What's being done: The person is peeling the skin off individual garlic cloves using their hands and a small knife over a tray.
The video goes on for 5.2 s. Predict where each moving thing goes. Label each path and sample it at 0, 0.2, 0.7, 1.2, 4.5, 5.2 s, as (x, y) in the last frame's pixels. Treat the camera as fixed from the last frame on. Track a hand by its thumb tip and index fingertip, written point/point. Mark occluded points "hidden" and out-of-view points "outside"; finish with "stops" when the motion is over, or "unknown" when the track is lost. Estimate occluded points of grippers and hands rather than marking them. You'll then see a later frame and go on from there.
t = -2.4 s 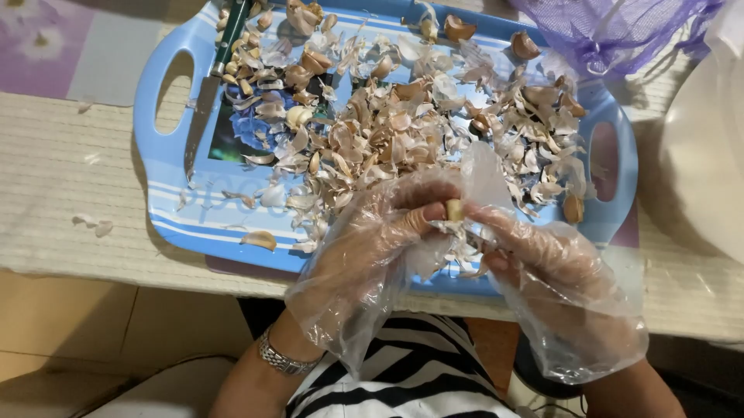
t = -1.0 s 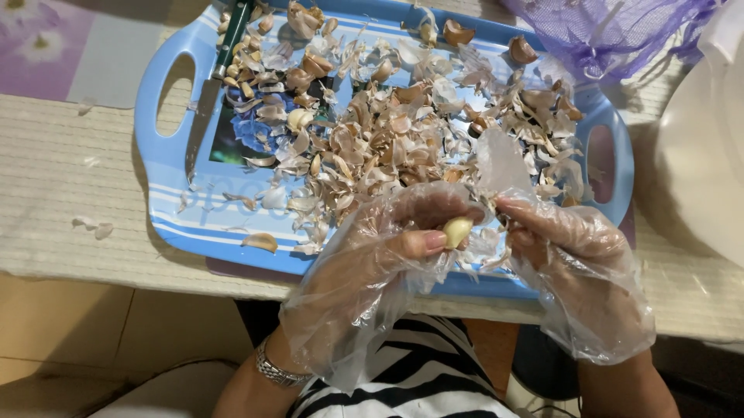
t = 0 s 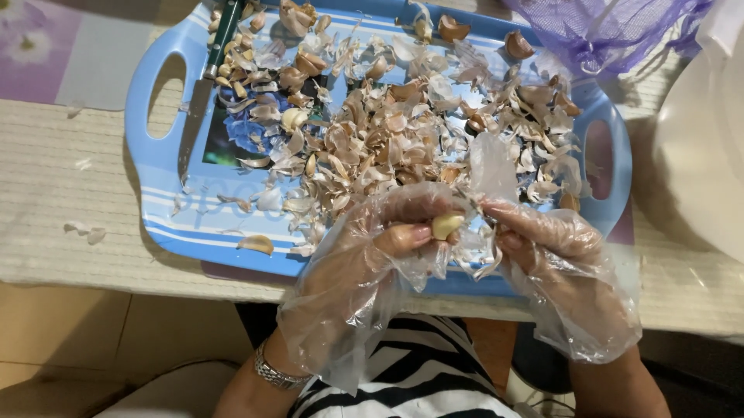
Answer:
small knife with dark green handle: (498, 236) (497, 235) (483, 239) (493, 231) (485, 237) (482, 234)
left hand: (433, 233)/(455, 211) (434, 229)/(448, 209) (434, 235)/(428, 199) (374, 203)/(426, 196) (447, 231)/(434, 187) (446, 226)/(433, 186)
right hand: (505, 250)/(489, 213) (509, 255)/(492, 212) (522, 253)/(484, 223) (532, 255)/(481, 212) (491, 260)/(475, 218) (492, 262)/(468, 213)

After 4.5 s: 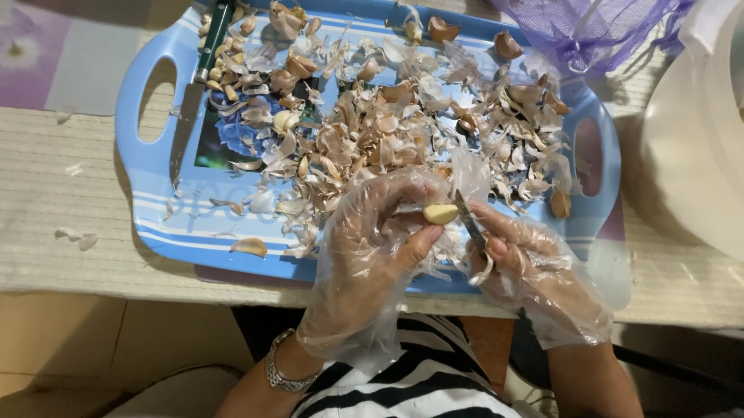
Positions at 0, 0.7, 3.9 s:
left hand: (439, 231)/(425, 188) (438, 226)/(424, 187) (426, 228)/(428, 204)

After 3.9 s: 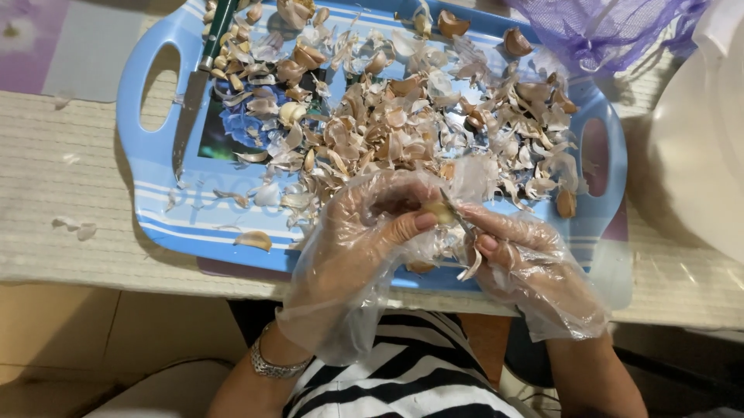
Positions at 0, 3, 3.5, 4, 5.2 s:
pale peeled garlic clove: (438, 211) (442, 195) (436, 194) (441, 194) (435, 190)
left hand: (433, 223)/(435, 199) (433, 218)/(426, 191) (429, 212)/(424, 189) (427, 224)/(397, 173) (428, 222)/(403, 182)
right hand: (485, 258)/(461, 213) (474, 260)/(456, 237) (496, 236)/(451, 222) (472, 262)/(456, 229) (482, 242)/(446, 221)

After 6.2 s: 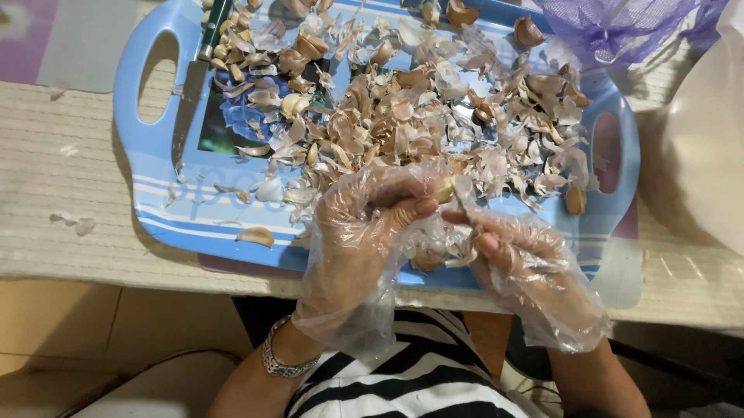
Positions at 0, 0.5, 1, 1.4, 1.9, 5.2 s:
small knife with dark green handle: (472, 228) (471, 227) (470, 227) (469, 230) (473, 229) (587, 94)
pale peeled garlic clove: (445, 189) (445, 190) (444, 188) (438, 184) (431, 178) (538, 95)
left hand: (435, 218)/(410, 179) (435, 221)/(383, 166) (432, 217)/(413, 177) (424, 220)/(367, 170) (415, 208)/(404, 174) (540, 96)/(551, 67)
right hand: (480, 251)/(450, 217) (490, 236)/(448, 211) (490, 242)/(451, 218) (491, 245)/(452, 222) (495, 253)/(469, 230) (559, 124)/(557, 95)

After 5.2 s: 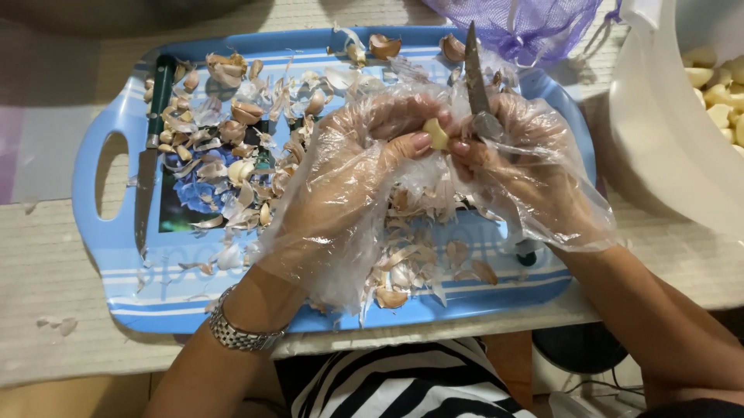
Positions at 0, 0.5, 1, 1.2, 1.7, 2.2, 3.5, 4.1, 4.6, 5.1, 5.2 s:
small knife with dark green handle: (485, 123) (483, 118) (490, 115) (504, 113) (496, 108) (506, 134) (465, 159) (480, 128) (415, 167) (425, 158) (426, 154)
pale peeled garlic clove: (436, 135) (429, 145) (441, 155) (447, 158) hidden hidden hidden hidden hidden hidden hidden
garlic clove with brownish skin: hidden hidden hidden hidden hidden hidden hidden (346, 144) (368, 142) (369, 146) (364, 148)
left hand: (433, 139)/(439, 108) (424, 139)/(438, 113) (437, 157)/(442, 119) (433, 157)/(447, 114) (698, 213)/(671, 64) (246, 172)/(203, 133) (328, 84)/(329, 73) (231, 117)/(368, 111) (347, 213)/(308, 119) (373, 153)/(384, 119) (361, 154)/(379, 126)
right hand: (467, 156)/(458, 129) (509, 133)/(466, 132) (468, 146)/(454, 136) (493, 140)/(480, 118) (480, 139)/(449, 140) (514, 147)/(473, 142) (476, 147)/(423, 128) (464, 138)/(424, 103) (419, 189)/(390, 140) (434, 173)/(407, 114) (443, 177)/(410, 121)

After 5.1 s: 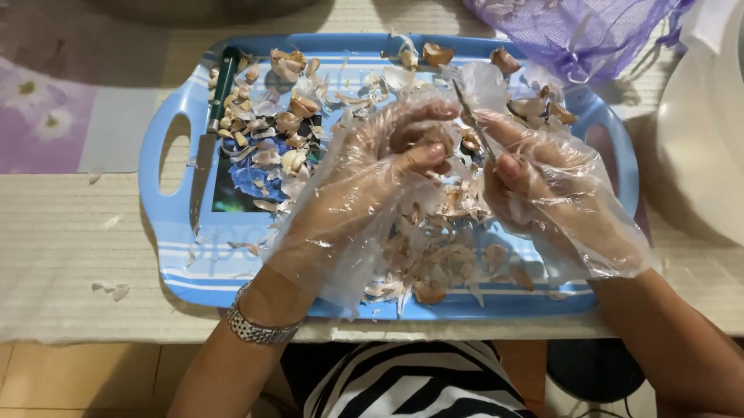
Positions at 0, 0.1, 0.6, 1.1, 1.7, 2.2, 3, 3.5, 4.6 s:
small knife with dark green handle: (489, 154) (489, 151) (472, 171) (473, 168) (497, 160) (507, 153) (476, 156) (472, 160) (489, 141)
garlic clove with brownish skin: (437, 139) (438, 139) (439, 139) (441, 142) (447, 156) (460, 163) (447, 128) (444, 131) (453, 162)
left hand: (443, 144)/(452, 115) (438, 143)/(451, 121) (442, 142)/(444, 145) (339, 127)/(415, 134) (442, 170)/(437, 152) (427, 171)/(454, 164) (453, 155)/(451, 129) (440, 181)/(420, 117) (388, 140)/(435, 129)
right hand: (501, 168)/(472, 113) (509, 173)/(472, 121) (488, 189)/(452, 145) (540, 195)/(461, 146) (519, 182)/(486, 133) (538, 166)/(488, 139) (512, 159)/(464, 131) (485, 168)/(458, 138) (500, 157)/(482, 161)

